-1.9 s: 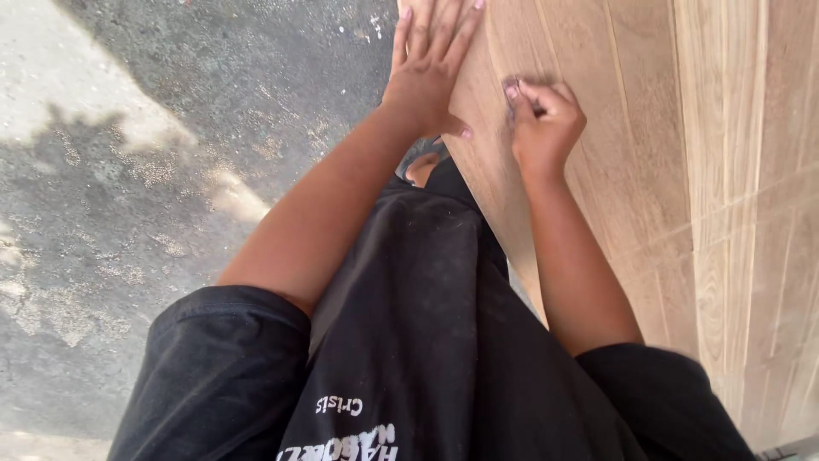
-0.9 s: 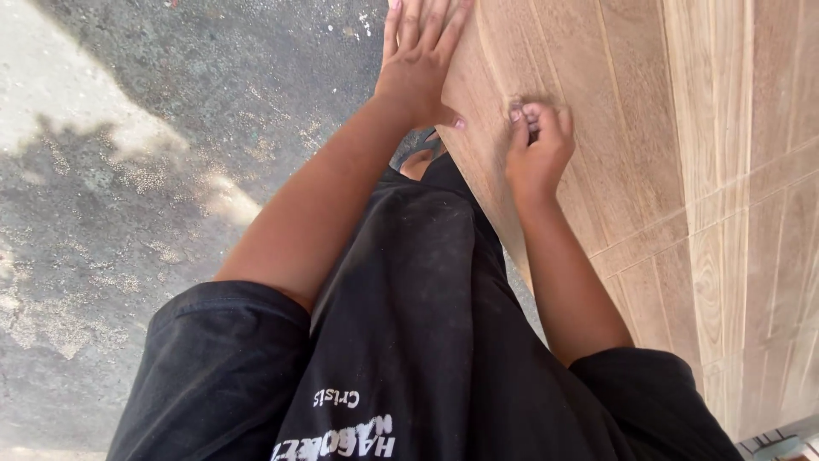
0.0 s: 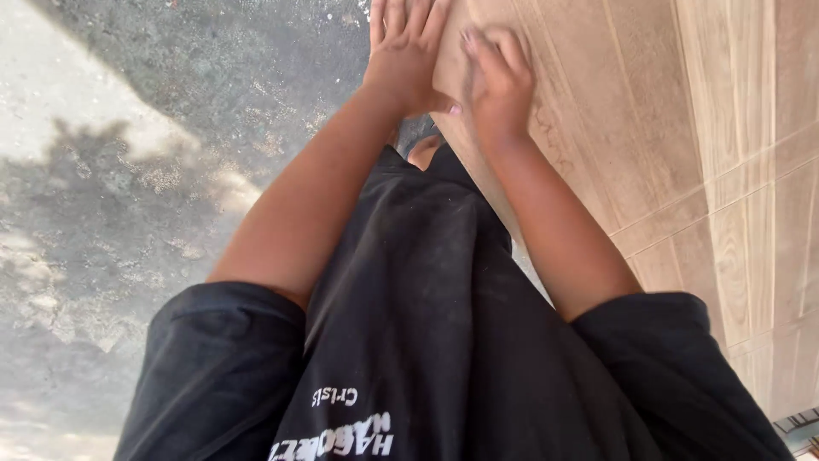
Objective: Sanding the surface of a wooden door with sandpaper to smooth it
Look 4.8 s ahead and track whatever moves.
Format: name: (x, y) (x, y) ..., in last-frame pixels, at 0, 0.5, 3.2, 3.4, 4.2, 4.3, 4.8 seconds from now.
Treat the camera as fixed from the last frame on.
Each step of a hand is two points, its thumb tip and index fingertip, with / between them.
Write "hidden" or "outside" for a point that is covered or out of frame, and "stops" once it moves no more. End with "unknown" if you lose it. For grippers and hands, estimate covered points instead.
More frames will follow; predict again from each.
folded purple-brown sandpaper: (467, 46) (498, 107) hidden (601, 147) (610, 190) (611, 188) (581, 201)
left hand: (458, 115)/outside (456, 120)/outside outside outside (482, 129)/(485, 92) (480, 131)/(486, 98) (485, 152)/(500, 125)
right hand: (474, 52)/(466, 46) (496, 103)/(495, 98) unknown

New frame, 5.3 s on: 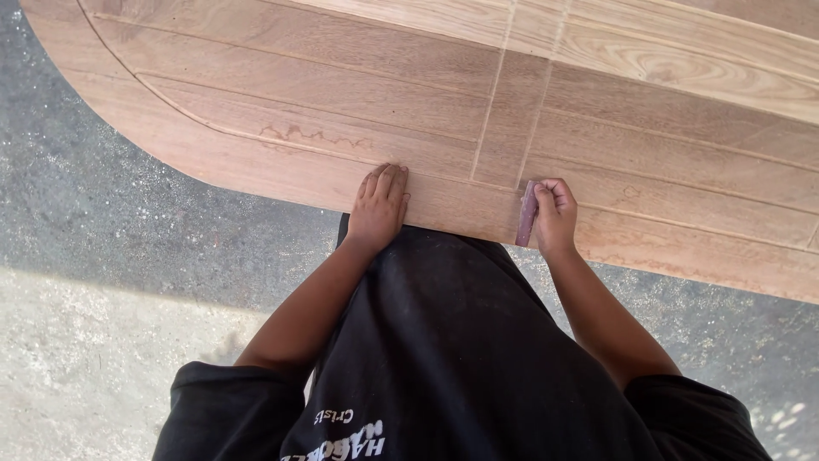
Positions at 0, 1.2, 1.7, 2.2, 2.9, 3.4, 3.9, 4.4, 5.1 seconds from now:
folded purple-brown sandpaper: (526, 213) (527, 215) (529, 199) (532, 182) (498, 177) (506, 180) hidden hidden hidden
left hand: (408, 197)/(406, 167) (480, 221)/(489, 205) (446, 197)/(415, 131) (439, 198)/(412, 128) (436, 199)/(411, 127) stops
right hand: (540, 184)/(538, 187) (538, 193)/(534, 196) (485, 170)/(483, 172) (531, 182)/(536, 187) (503, 177)/(502, 181) (509, 182)/(507, 183) (496, 181)/(499, 180) (484, 180)/(485, 179) (471, 181)/(468, 175)

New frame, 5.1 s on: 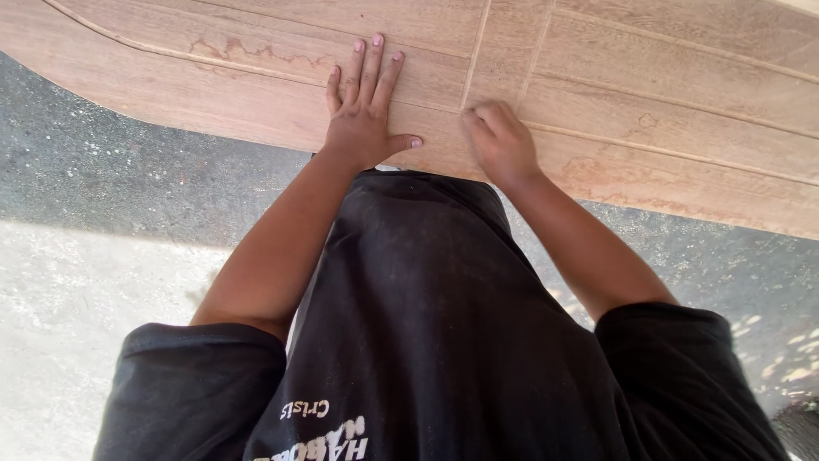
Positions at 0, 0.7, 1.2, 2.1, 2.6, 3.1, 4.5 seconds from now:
folded purple-brown sandpaper: hidden (510, 124) (471, 112) (460, 113) (493, 121) (495, 117) (504, 130)
right hand: (476, 121)/(473, 114) (514, 125)/(505, 120) (473, 116)/(469, 115) (465, 114)/(468, 119) (481, 120)/(485, 116) (485, 121)/(494, 118) (499, 132)/(498, 131)

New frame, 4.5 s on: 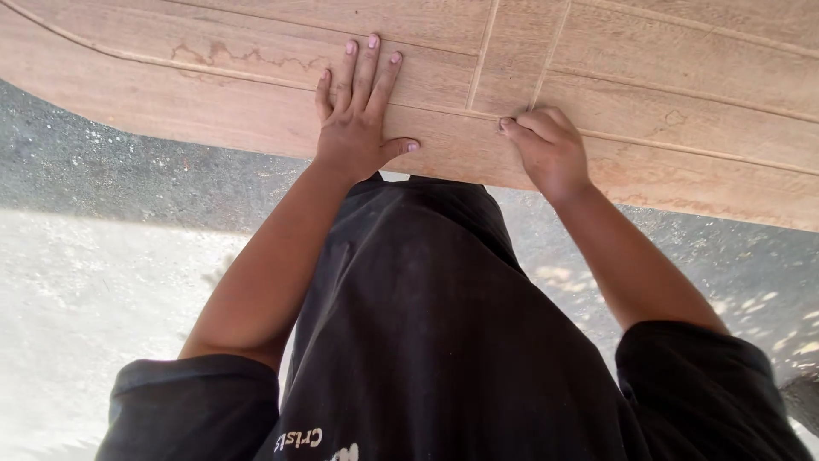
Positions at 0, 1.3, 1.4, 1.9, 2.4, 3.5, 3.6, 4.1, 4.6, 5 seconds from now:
folded purple-brown sandpaper: (502, 124) (583, 202) (581, 197) (594, 196) (553, 219) (563, 245) (560, 244) (557, 242) (568, 243) (513, 238)
left hand: (428, 146)/(394, 57) (439, 177)/(423, 123) (437, 176)/(426, 128) (440, 181)/(444, 133) (447, 177)/(443, 130) (450, 193)/(469, 164) (451, 194)/(468, 166) (454, 199)/(466, 166) (466, 206)/(476, 173) (514, 240)/(518, 234)
right hand: (496, 126)/(495, 126) (613, 192)/(608, 194) (614, 185)/(606, 184) (627, 174)/(616, 187) (561, 188)/(556, 194) (578, 219)/(573, 223) (575, 218)/(571, 221) (571, 217)/(565, 219) (578, 219)/(574, 219) (527, 234)/(521, 229)

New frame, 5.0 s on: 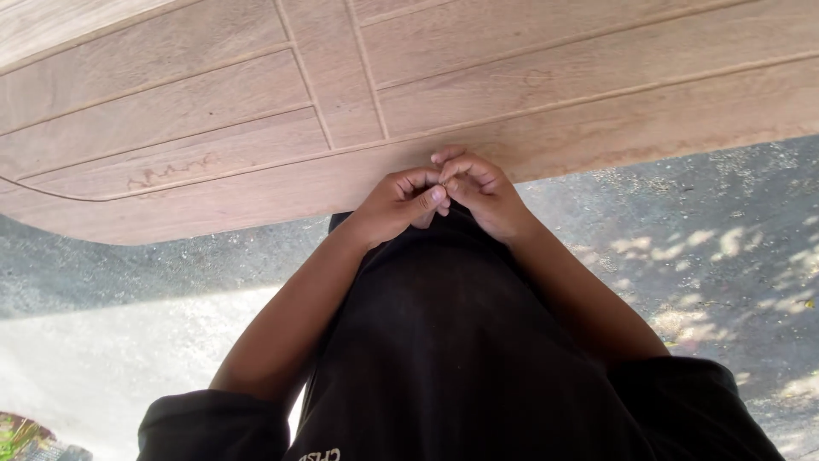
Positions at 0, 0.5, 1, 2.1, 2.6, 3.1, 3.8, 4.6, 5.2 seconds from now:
folded purple-brown sandpaper: (442, 190) (387, 137) (400, 135) (406, 149) (414, 141) (404, 147) (402, 148) (435, 142) (413, 157)
left hand: (442, 190)/(455, 185) (384, 139)/(384, 133) (401, 131)/(396, 139) (405, 145)/(401, 146) (409, 139)/(407, 144) (404, 142)/(399, 148) (399, 143)/(398, 154) (425, 136)/(423, 148) (408, 158)/(409, 163)
right hand: (452, 180)/(446, 177) (553, 79)/(577, 60) (558, 85)/(582, 63) (564, 84)/(590, 67) (569, 89)/(593, 69) (570, 90)/(593, 73) (573, 96)/(598, 80) (572, 101)/(598, 78) (573, 103)/(593, 90)

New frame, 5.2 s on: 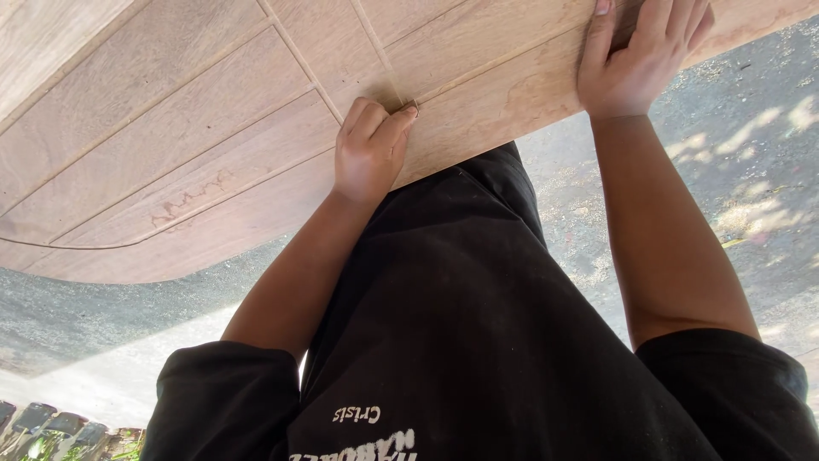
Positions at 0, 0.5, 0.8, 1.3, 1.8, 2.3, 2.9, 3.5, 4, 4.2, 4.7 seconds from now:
folded purple-brown sandpaper: (413, 106) (442, 94) (480, 75) (469, 85) (442, 93) (416, 99) (451, 76) hidden hidden hidden hidden
left hand: (408, 108)/(409, 114) (440, 91)/(439, 110) (474, 75)/(479, 82) (451, 74)/(465, 89) (397, 92)/(410, 99) (412, 99)/(414, 103) (443, 69)/(452, 83) (486, 48)/(495, 61) (417, 91)/(421, 101) (439, 68)/(458, 76) (470, 76)/(488, 78)
right hand: outside (613, 3)/outside (611, 3)/outside (613, 13)/outside (623, 17)/(629, 52) (615, 7)/outside (653, 16)/outside (648, 13)/outside (596, 73)/(597, 58) (516, 179)/(506, 168) (565, 129)/(566, 113)

